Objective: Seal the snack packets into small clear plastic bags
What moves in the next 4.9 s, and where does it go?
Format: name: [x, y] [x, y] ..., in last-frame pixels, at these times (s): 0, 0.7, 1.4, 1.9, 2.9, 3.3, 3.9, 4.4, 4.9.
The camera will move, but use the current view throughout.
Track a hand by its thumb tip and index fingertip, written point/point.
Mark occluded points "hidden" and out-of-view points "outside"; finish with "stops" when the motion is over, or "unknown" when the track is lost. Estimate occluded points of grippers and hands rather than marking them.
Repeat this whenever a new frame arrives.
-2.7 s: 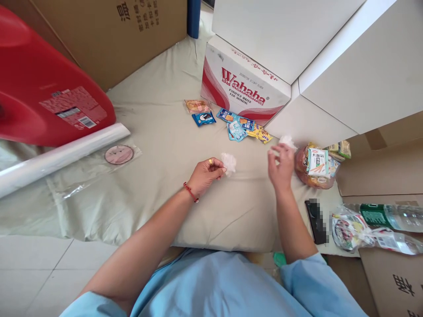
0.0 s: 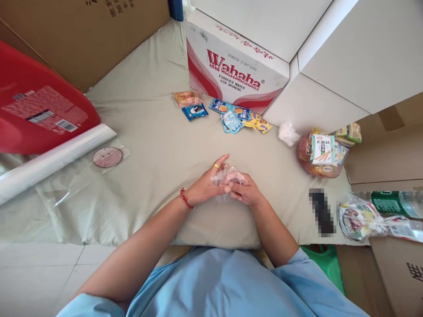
clear plastic bag: [226, 182] [233, 167] [226, 169] [225, 165] [227, 156] [230, 163] [211, 156] [231, 177] [231, 166]
left hand: [230, 185]/[231, 161] [208, 158]/[198, 158] [211, 164]/[200, 159] [191, 152]/[176, 153] [212, 175]/[209, 177] [221, 175]/[215, 177] [170, 171]/[168, 164] [209, 168]/[211, 162] [210, 182]/[213, 170]
right hand: [228, 182]/[225, 183] [251, 164]/[249, 163] [257, 157]/[257, 160] [263, 154]/[263, 157] [281, 153]/[270, 147] [240, 164]/[244, 154] [247, 161]/[246, 160] [262, 174]/[263, 174] [209, 205]/[210, 199]

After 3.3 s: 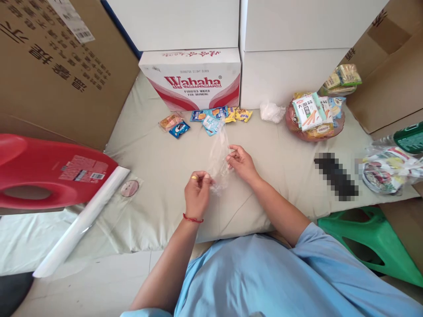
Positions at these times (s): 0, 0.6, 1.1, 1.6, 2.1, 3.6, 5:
clear plastic bag: [219, 160] [204, 160] [228, 173] [223, 163] [211, 179] [209, 188] [209, 188]
yellow snack packet: [231, 114] [231, 114] [231, 114] [231, 114] [231, 114] [214, 165] [194, 188]
left hand: [208, 173]/[206, 177] [169, 184]/[166, 179] [201, 171]/[205, 166] [207, 182]/[209, 172] [202, 180]/[206, 172] [195, 183]/[195, 169] [196, 182]/[196, 168]
right hand: [225, 158]/[228, 148] [233, 153]/[234, 153] [252, 160]/[254, 159] [211, 202]/[212, 196] [225, 184]/[224, 171] [230, 170]/[231, 172] [225, 129]/[222, 125]

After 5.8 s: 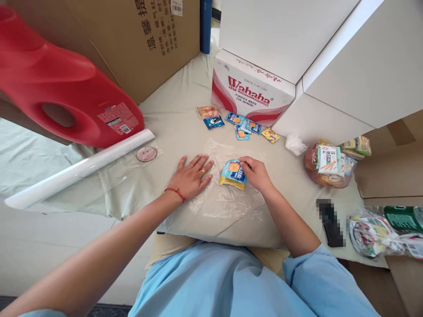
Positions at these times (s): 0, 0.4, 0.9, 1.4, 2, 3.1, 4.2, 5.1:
clear plastic bag: [227, 189] [227, 189] [227, 189] [227, 189] [227, 189] [227, 189] [233, 185] [232, 181]
yellow snack packet: [232, 182] [232, 182] [232, 182] [232, 182] [232, 182] [232, 182] [224, 179] [223, 178]
light blue snack packet: [234, 172] [227, 175] [222, 178] [223, 179] [234, 179] [237, 180] [230, 180] [233, 179]
right hand: [239, 165]/[232, 164] [230, 173]/[228, 165] [221, 186]/[220, 171] [225, 190]/[220, 174] [251, 215]/[246, 212] [240, 203]/[238, 185] [231, 189]/[227, 171] [247, 212]/[241, 209]

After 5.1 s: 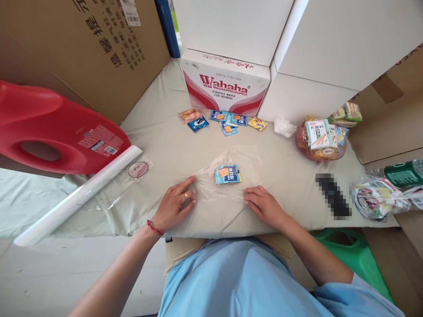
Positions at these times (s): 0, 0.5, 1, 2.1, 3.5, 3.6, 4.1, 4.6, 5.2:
clear plastic bag: [226, 176] [225, 170] [224, 171] [232, 175] [222, 166] [222, 168] [226, 171] [232, 172] [233, 176]
light blue snack packet: [228, 174] [228, 174] [228, 174] [232, 175] [224, 168] [223, 168] [224, 170] [231, 170] [229, 170]
left hand: [194, 200]/[193, 202] [196, 170]/[196, 172] [197, 164]/[197, 166] [225, 177]/[232, 171] [218, 177]/[226, 176] [211, 175]/[218, 173] [214, 170]/[212, 166] [225, 168]/[227, 167] [233, 190]/[240, 175]
right hand: [247, 203]/[241, 202] [246, 169]/[245, 173] [242, 169]/[234, 166] [229, 156]/[229, 156] [225, 180]/[218, 167] [225, 181]/[217, 169] [228, 182]/[217, 178] [233, 189]/[219, 185] [251, 183]/[253, 179]

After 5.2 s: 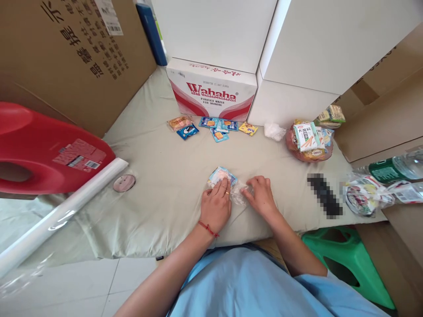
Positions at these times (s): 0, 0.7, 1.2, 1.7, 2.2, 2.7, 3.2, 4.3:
clear plastic bag: [226, 182] [216, 180] [227, 178] [271, 176] [322, 135] [322, 129] stops
yellow snack packet: hidden hidden [227, 178] [270, 174] [321, 135] [321, 128] stops
left hand: [227, 197]/[233, 182] [217, 197]/[223, 193] [225, 189]/[229, 184] [221, 208]/[231, 202] [196, 221]/[201, 207] [196, 220]/[202, 206] [197, 219]/[203, 209] [232, 178]/[227, 185]
right hand: [245, 188]/[247, 184] [222, 172]/[217, 172] [231, 171]/[231, 176] [284, 174]/[280, 171] [325, 138]/[322, 136] [329, 125]/[323, 123] [270, 120]/[274, 121] [252, 172]/[254, 177]

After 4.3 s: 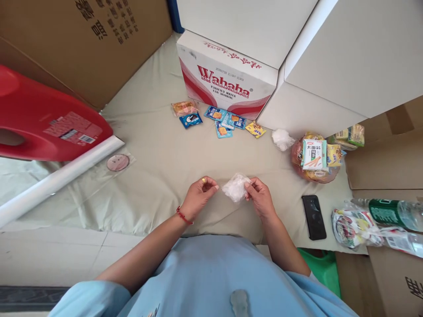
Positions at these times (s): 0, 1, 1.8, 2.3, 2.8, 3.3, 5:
clear plastic bag: [235, 188] [228, 187] [228, 185] [219, 189] [221, 193] [215, 201] [216, 181]
left hand: [222, 185]/[216, 189] [223, 191]/[217, 193] [213, 180]/[207, 183] [200, 182]/[196, 181] [199, 197]/[196, 193] [196, 179]/[207, 187] [183, 160]/[176, 163]
right hand: [244, 183]/[246, 187] [239, 183]/[239, 182] [244, 195]/[242, 195] [264, 200]/[257, 195] [228, 184]/[228, 182] [224, 196]/[220, 200] [253, 172]/[253, 167]

